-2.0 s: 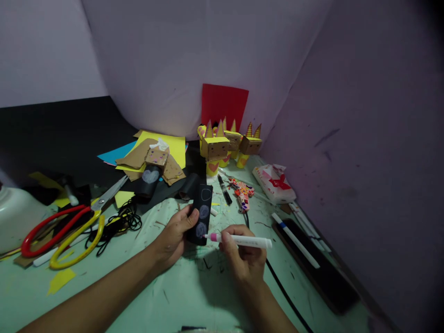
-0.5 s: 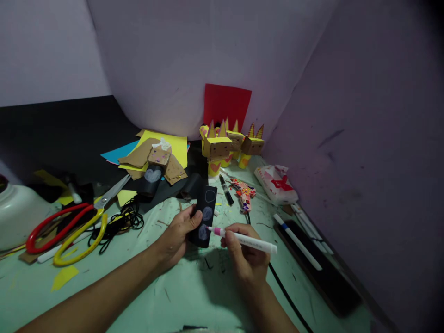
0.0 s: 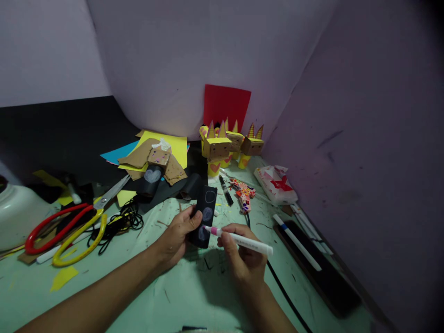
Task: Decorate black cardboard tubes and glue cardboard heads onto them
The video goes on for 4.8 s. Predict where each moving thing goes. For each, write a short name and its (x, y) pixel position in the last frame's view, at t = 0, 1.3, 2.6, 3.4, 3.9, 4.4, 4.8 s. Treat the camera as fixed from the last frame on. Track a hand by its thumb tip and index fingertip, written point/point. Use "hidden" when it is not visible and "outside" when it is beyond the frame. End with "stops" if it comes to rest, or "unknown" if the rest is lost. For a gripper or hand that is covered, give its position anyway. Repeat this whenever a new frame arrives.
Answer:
white marker with pink tip: (241, 240) (251, 239) (249, 257) (243, 258) stops
left hand: (209, 212)/(210, 209) (206, 209)/(208, 209) (200, 214)/(206, 216) (200, 215)/(207, 216) (201, 215)/(207, 216) stops
right hand: (225, 234)/(220, 235) (236, 229)/(230, 237) (233, 247)/(228, 254) (227, 249)/(224, 253) stops

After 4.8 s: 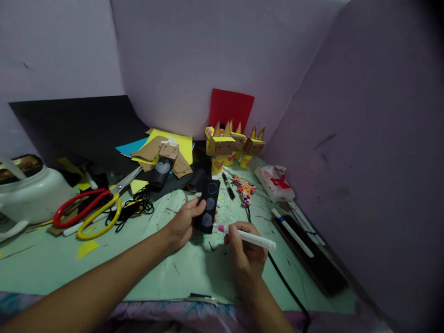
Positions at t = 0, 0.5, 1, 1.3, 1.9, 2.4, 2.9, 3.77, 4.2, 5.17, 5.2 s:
black cardboard tube with three circles: (207, 206) (210, 208) (210, 209) (210, 208) (210, 208) (207, 206) (206, 206) (208, 216) stops
white marker with pink tip: (246, 236) (247, 235) (247, 235) (250, 236) (244, 236) (241, 236) (262, 192) (260, 208) (253, 210) stops
right hand: (233, 227)/(228, 233) (233, 227)/(228, 232) (233, 226)/(228, 230) (237, 227)/(232, 231) (232, 227)/(227, 230) (227, 229)/(222, 230) (258, 186)/(254, 190) (248, 200)/(242, 203) (241, 203)/(235, 206) stops

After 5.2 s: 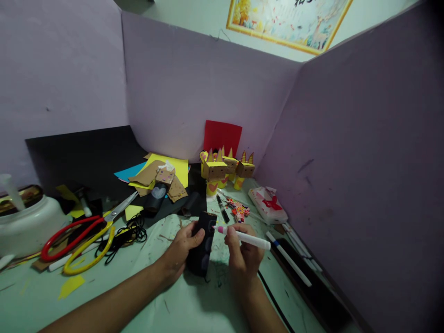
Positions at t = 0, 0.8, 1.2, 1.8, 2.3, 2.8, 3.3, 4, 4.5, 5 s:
left hand: (211, 228)/(212, 224) (210, 227)/(210, 228) (207, 226)/(208, 232) (207, 226)/(207, 234) (209, 230)/(210, 228) (211, 230)/(211, 226) (211, 231)/(213, 225) (211, 230)/(212, 224) (210, 229)/(212, 224) (208, 229)/(209, 227)

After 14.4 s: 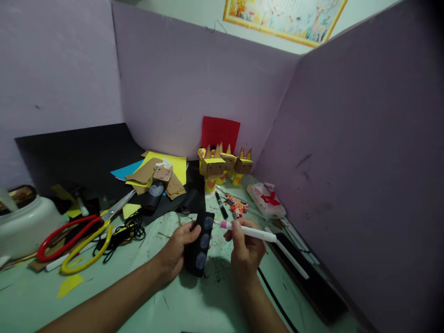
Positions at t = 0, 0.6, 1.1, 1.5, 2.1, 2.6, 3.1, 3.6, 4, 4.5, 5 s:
white marker with pink tip: (247, 230) (244, 230) (243, 231) (242, 234) (240, 237) (252, 234) (246, 235) (239, 235) (237, 235) (241, 233) (240, 233)
right hand: (236, 222)/(232, 227) (231, 223)/(227, 227) (231, 224)/(227, 229) (230, 227)/(227, 231) (228, 230)/(225, 234) (241, 225)/(236, 229) (232, 228)/(229, 231) (227, 229)/(224, 231) stops

